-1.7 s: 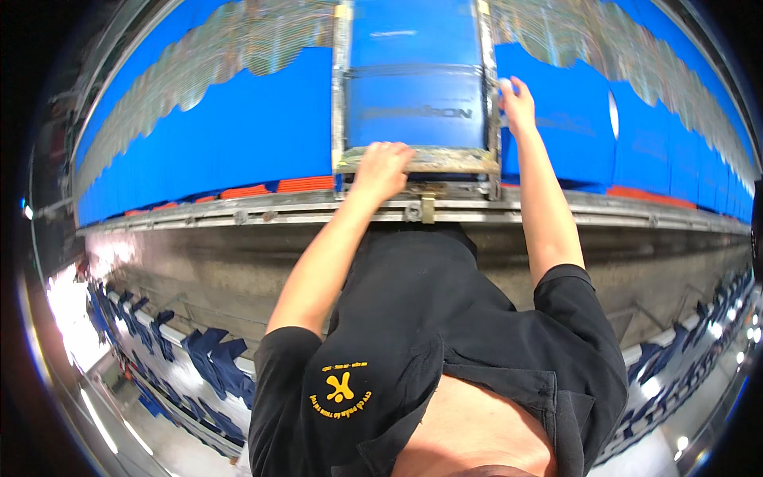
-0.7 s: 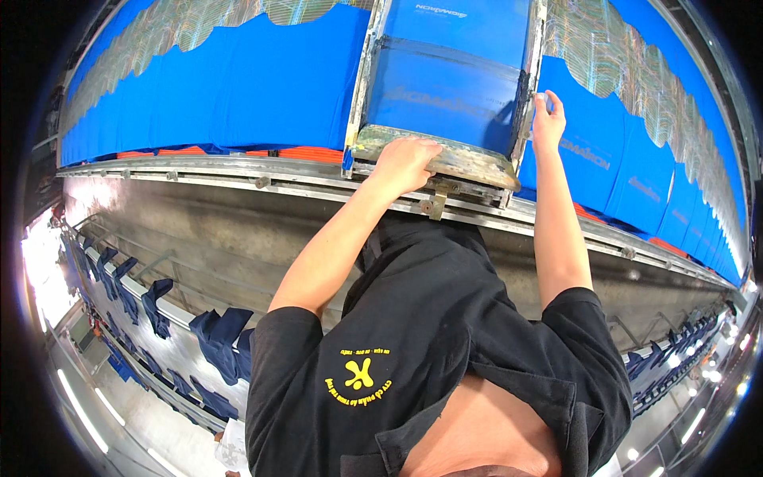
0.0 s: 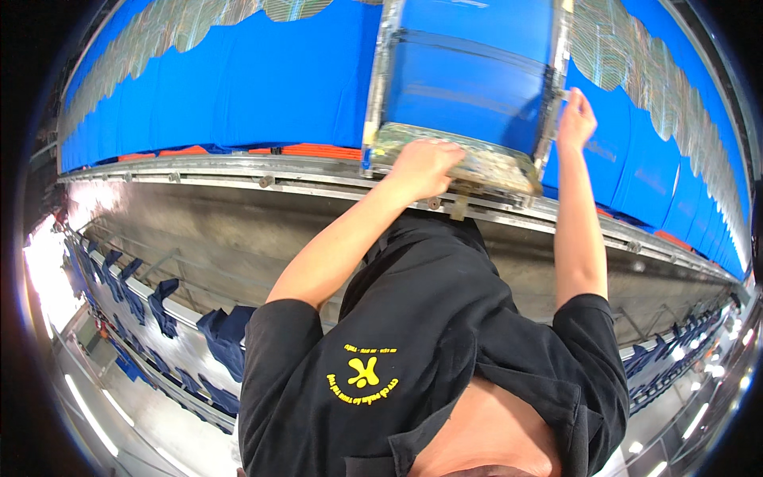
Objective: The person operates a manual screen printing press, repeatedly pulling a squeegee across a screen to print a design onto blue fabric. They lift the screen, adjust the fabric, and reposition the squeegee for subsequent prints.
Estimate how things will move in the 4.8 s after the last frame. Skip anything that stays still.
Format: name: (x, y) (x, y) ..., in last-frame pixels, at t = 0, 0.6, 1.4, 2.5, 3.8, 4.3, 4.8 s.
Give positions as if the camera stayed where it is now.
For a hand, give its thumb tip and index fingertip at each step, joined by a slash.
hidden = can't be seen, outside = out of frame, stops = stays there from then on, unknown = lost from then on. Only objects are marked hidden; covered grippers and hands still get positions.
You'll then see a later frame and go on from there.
metal screen printing frame with blue mesh: (472, 54) (611, 118) (581, 112) (596, 118) (587, 120) (592, 120) (601, 127)
wooden squeegee: (455, 160) (570, 214) (567, 196) (579, 192) (587, 161) (591, 194) (639, 155)
left hand: (446, 180)/(462, 154) (561, 227)/(573, 217) (564, 209)/(573, 192) (570, 195)/(580, 184) (572, 165)/(586, 155) (583, 198)/(590, 185) (626, 170)/(619, 152)
right hand: (576, 90)/(575, 90) (691, 191)/(691, 191) (638, 148)/(640, 145) (556, 234)/(553, 241) (554, 236)/(555, 244) (558, 232)/(557, 246) (571, 239)/(569, 252)

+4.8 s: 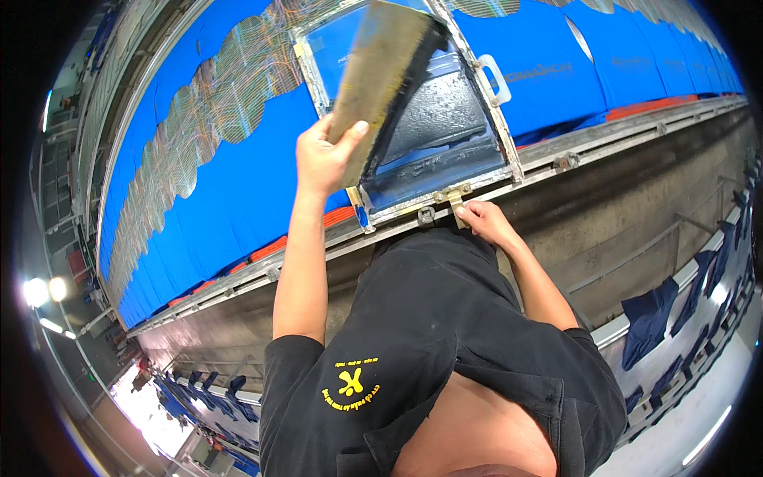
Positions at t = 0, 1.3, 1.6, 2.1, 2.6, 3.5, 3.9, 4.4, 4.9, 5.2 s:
metal screen printing frame with blue mesh: (403, 81) (395, 91) (395, 85) (387, 89) (383, 90) (389, 86) stops
wooden squeegee: (384, 89) (408, 115) (279, 97) (328, 68) (352, 63) (344, 106) (263, 121) (312, 113) (295, 113) (301, 116)
left hand: (366, 127)/(357, 115) (389, 141)/(382, 126) (269, 100)/(274, 104) (336, 31)/(319, 43) (364, 34)/(342, 42) (327, 93)/(322, 115) (241, 116)/(259, 115) (293, 109)/(309, 112) (279, 106)/(301, 106) (285, 109)/(303, 112)
right hand: (458, 211)/(471, 225) (457, 211)/(466, 221) (458, 211)/(464, 220) (465, 213)/(467, 222) (467, 214)/(467, 222) (460, 211)/(462, 218) (462, 209)/(463, 218) (483, 209)/(481, 216) (479, 204)/(477, 211) (477, 202)/(478, 215)

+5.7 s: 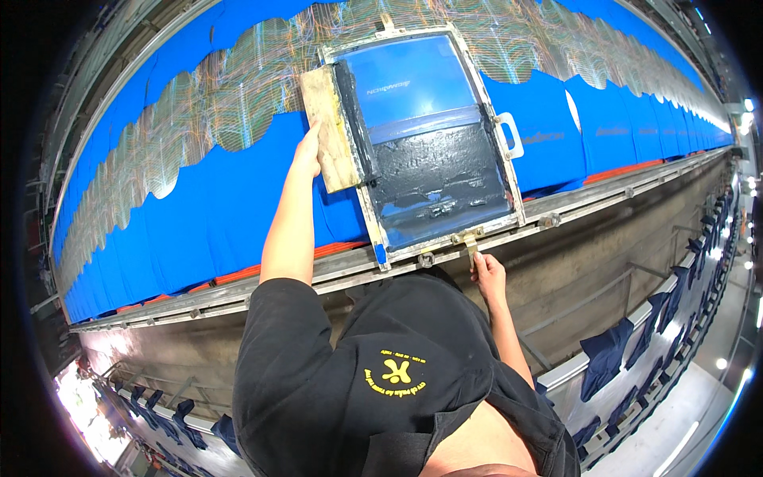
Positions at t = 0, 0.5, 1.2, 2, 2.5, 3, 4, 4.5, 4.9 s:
left hand: (320, 120)/(331, 126) (316, 139)/(329, 154) (332, 249)/(339, 256) (290, 364)/(299, 367) unknown
right hand: (477, 253)/(473, 263) (492, 251)/(490, 263) (424, 251)/(432, 262) (272, 312)/(280, 314) (239, 302)/(246, 303) (225, 285)/(233, 287) (201, 287)/(207, 288) (224, 274)/(235, 276) (217, 276)/(229, 281)

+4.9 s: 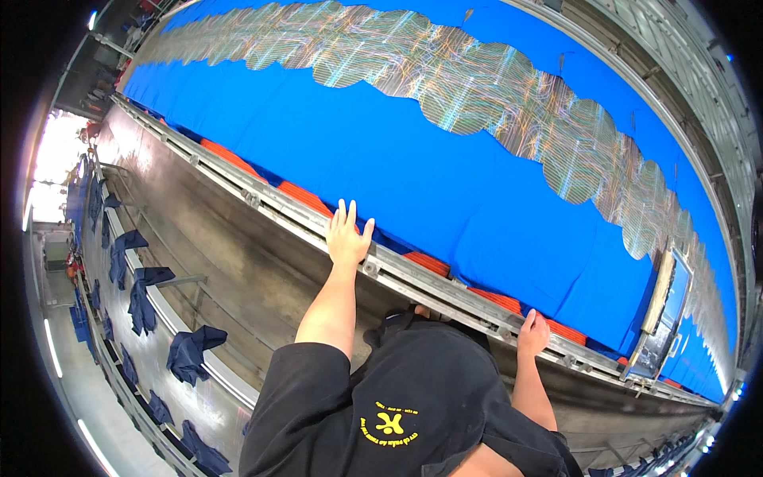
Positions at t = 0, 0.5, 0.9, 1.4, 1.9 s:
left hand: (372, 221)/(350, 200) (362, 227)/(348, 205) (361, 219)/(345, 200) (364, 225)/(361, 218) (490, 290)/(490, 287)
right hand: (532, 311)/(531, 321) (530, 318)/(529, 330) (529, 313)/(528, 325) (534, 312)/(532, 319) (550, 309)/(552, 313)

